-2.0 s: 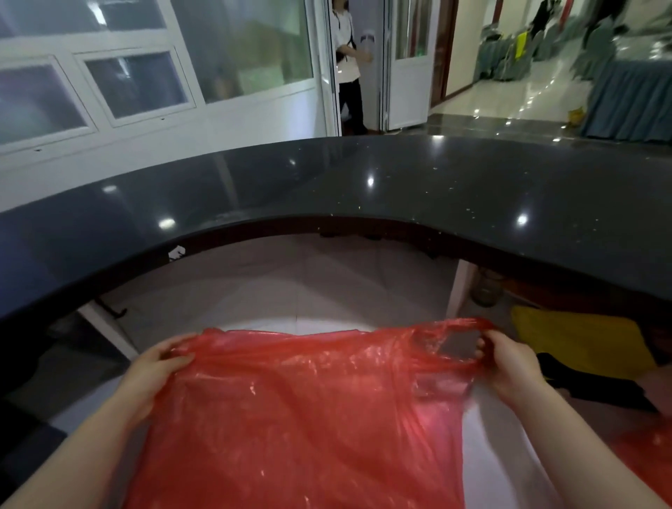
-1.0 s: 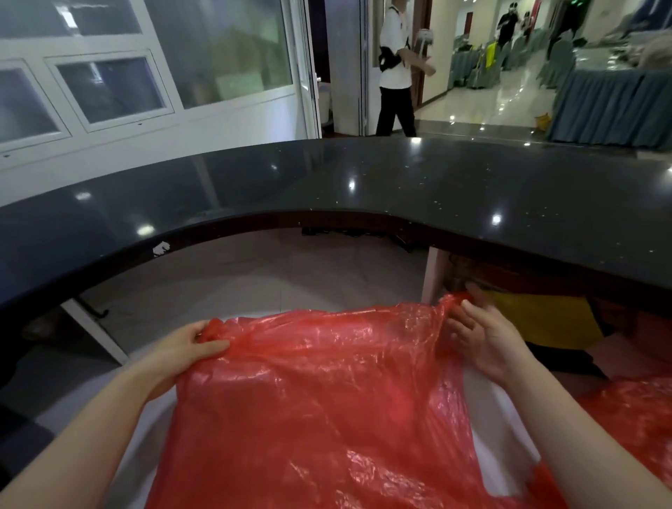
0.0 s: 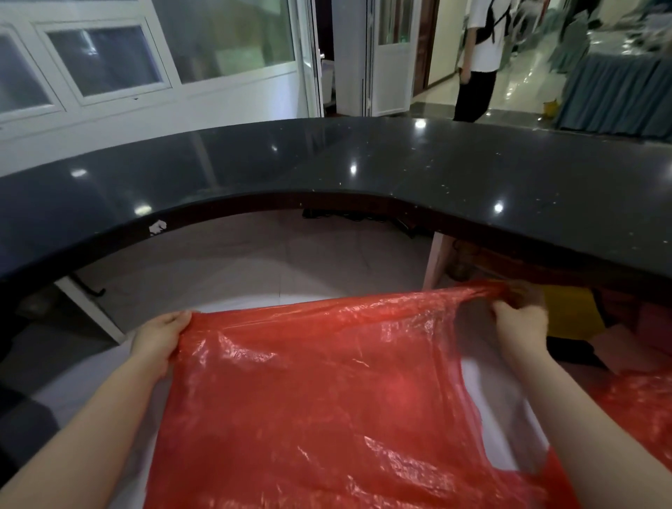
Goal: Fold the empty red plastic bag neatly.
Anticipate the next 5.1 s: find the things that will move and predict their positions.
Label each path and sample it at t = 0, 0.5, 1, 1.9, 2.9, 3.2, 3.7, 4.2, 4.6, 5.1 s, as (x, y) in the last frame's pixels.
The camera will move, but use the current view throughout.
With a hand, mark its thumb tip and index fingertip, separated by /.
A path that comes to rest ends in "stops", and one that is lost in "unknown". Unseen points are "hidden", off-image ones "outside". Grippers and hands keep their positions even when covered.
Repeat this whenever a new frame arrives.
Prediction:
flat red plastic bag: (320, 409) (313, 409) (310, 407) (312, 409) (327, 422) (330, 427) (316, 437) (318, 449) (317, 452) (305, 443)
left hand: (190, 316)/(195, 313) (190, 321)/(198, 318) (184, 322)/(186, 326) (284, 386)/(249, 332) (274, 455)/(246, 398) (246, 454)/(223, 397) outside/(205, 465) outside outside outside
right hand: (497, 298)/(503, 283) (453, 307)/(467, 282) (460, 286)/(463, 290) (329, 361)/(344, 312) (367, 457)/(376, 396) (384, 471)/(395, 415) outside/(413, 477) outside outside/(485, 493) outside/(367, 488)

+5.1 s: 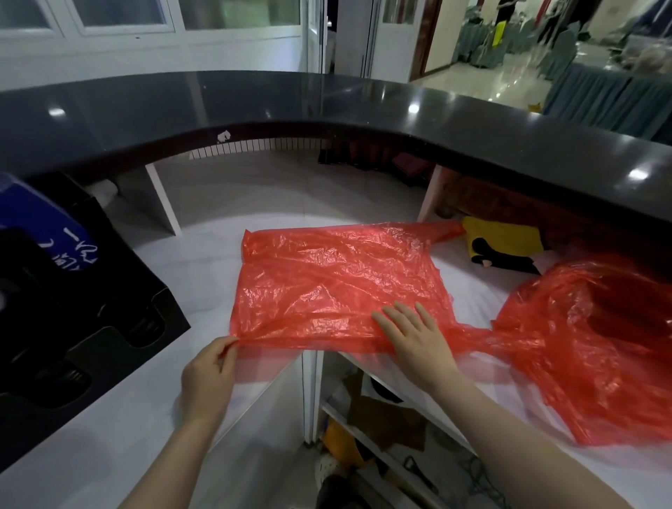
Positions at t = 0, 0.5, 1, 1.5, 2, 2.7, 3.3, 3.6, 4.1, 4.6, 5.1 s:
flat red plastic bag: (341, 287) (341, 295) (362, 281) (343, 280) (321, 277) (338, 284) (341, 284) (342, 286) (348, 285) (350, 276) (349, 279)
left hand: (233, 347)/(241, 340) (219, 349)/(229, 338) (232, 360)/(251, 339) (193, 305)/(201, 298) (181, 302)/(199, 305) (227, 318)/(237, 316) (241, 308)/(225, 286) (234, 306)/(222, 279) (235, 313)/(245, 291) (284, 280)/(278, 250) (313, 290)/(295, 254)
right hand: (394, 351)/(381, 315) (467, 367)/(454, 339) (501, 315)/(487, 302) (534, 254)/(472, 264) (404, 270)/(401, 260) (417, 263)/(423, 282) (416, 263)/(419, 274) (423, 269)/(430, 264) (422, 274)/(436, 264) (392, 266)/(397, 240) (382, 269)/(384, 249)

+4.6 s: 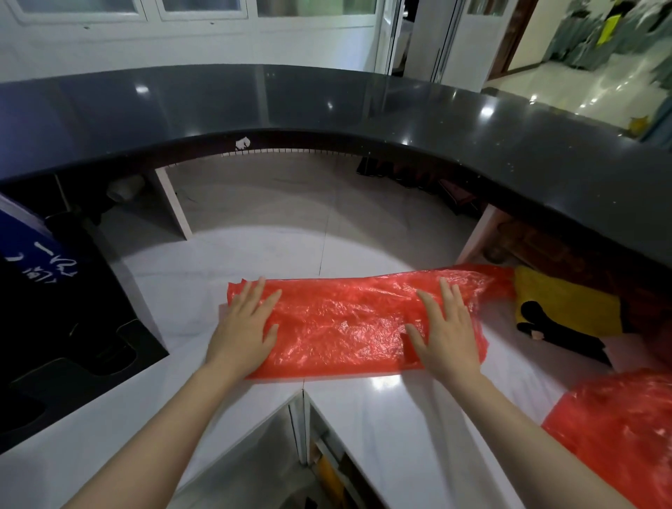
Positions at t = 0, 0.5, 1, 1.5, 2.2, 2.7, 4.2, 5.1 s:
flat red plastic bag: (355, 325) (357, 325) (355, 345) (354, 357) (365, 358) (363, 354) (287, 301) (291, 292)
left hand: (277, 319)/(278, 282) (309, 334)/(301, 283) (276, 318)/(282, 305) (267, 322)/(267, 322) (319, 357)/(306, 316) (315, 357)/(302, 312) (261, 335)/(223, 326) (275, 391)/(274, 353)
right hand: (409, 321)/(422, 289) (398, 320)/(407, 293) (410, 323)/(418, 311) (383, 310)/(381, 304) (380, 302)/(388, 304) (375, 328)/(380, 296) (378, 365)/(375, 329) (352, 361)/(344, 357)

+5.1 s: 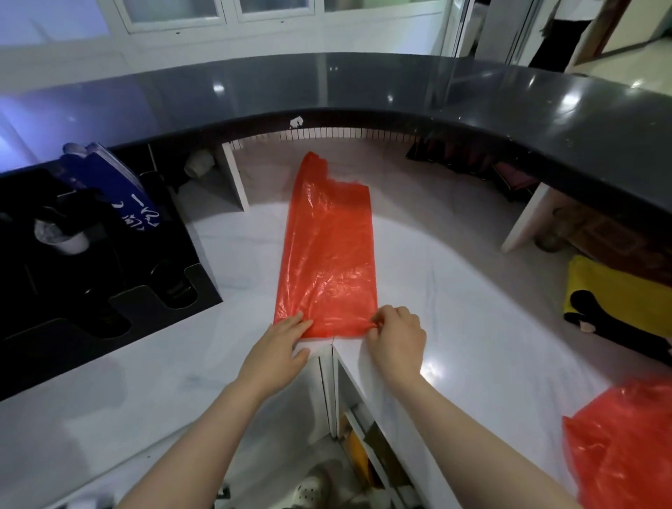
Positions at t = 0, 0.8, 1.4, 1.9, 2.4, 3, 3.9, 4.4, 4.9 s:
flat red plastic bag: (329, 257) (324, 260) (323, 260) (324, 261) (325, 261) (323, 259) (339, 258) (344, 252) (343, 253)
left hand: (308, 342)/(309, 311) (320, 330)/(318, 301) (329, 331)/(320, 298) (336, 349)/(319, 298) (334, 347)/(329, 306) (332, 347)/(330, 306) (299, 339)/(322, 308) (311, 305)/(308, 305) (315, 299)/(294, 280)
right hand: (380, 327)/(373, 322) (375, 329)/(372, 309) (387, 324)/(386, 313) (383, 338)/(379, 337) (377, 347)/(374, 325) (396, 332)/(394, 329) (390, 327)/(388, 317) (392, 300)/(406, 311) (397, 305)/(397, 292)

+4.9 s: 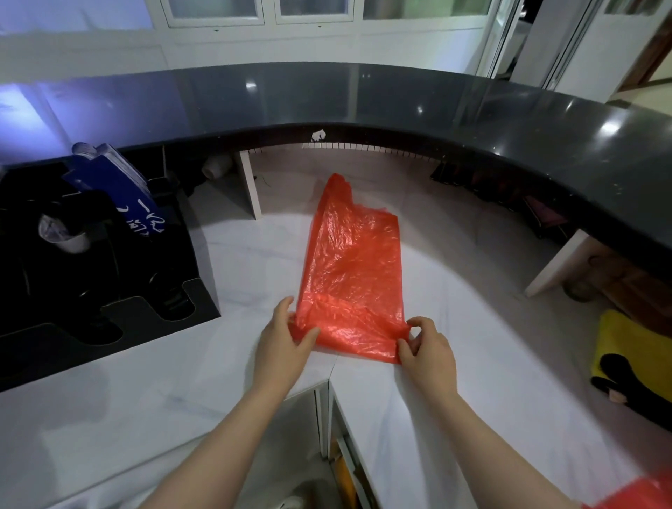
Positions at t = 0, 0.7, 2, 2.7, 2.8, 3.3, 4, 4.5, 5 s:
flat red plastic bag: (352, 279) (351, 277) (340, 282) (337, 280) (338, 281) (344, 276) (352, 287) (354, 284) (349, 283)
left hand: (316, 327)/(296, 303) (318, 317)/(316, 324) (315, 324)/(302, 285) (337, 356)/(338, 312) (336, 362)/(335, 311) (320, 368)/(331, 315) (310, 318)/(295, 284) (339, 339)/(340, 300) (331, 328)/(336, 294)
right hand: (404, 342)/(405, 328) (400, 336)/(409, 332) (388, 323)/(395, 322) (358, 364)/(369, 314) (375, 361)/(374, 316) (386, 329)/(387, 335) (394, 311)/(398, 329) (401, 316)/(413, 307) (396, 326)/(398, 311)

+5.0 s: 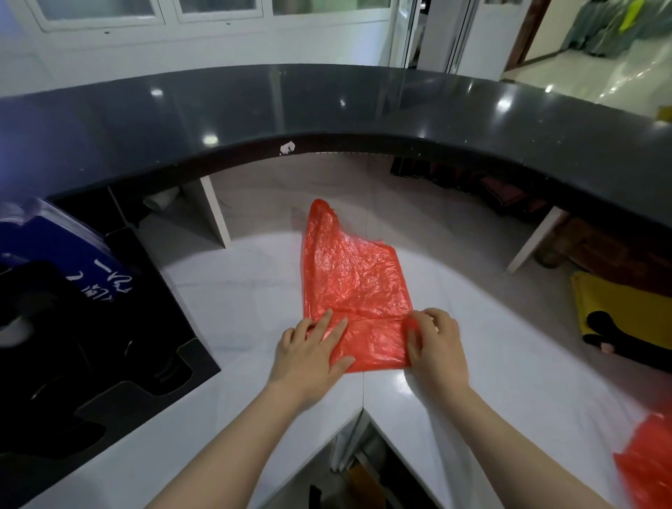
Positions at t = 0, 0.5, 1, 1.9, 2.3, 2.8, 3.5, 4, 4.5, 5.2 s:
flat red plastic bag: (354, 299) (351, 296) (348, 290) (343, 295) (342, 295) (344, 298) (353, 318) stops
left hand: (350, 352)/(341, 314) (351, 360)/(330, 312) (304, 357)/(324, 331) (315, 319)/(287, 296) (338, 338)/(336, 303) (342, 348)/(336, 307) (320, 322)/(310, 312) (340, 339)/(350, 304) (346, 350)/(337, 309) (315, 324)/(310, 318)
right hand: (411, 332)/(408, 317) (395, 364)/(386, 320) (395, 346)/(400, 311) (400, 321)/(391, 301) (395, 325)/(383, 291) (401, 325)/(386, 310) (409, 321)/(415, 303) (391, 330)/(380, 308) (406, 349)/(381, 313) (400, 312)/(408, 288)

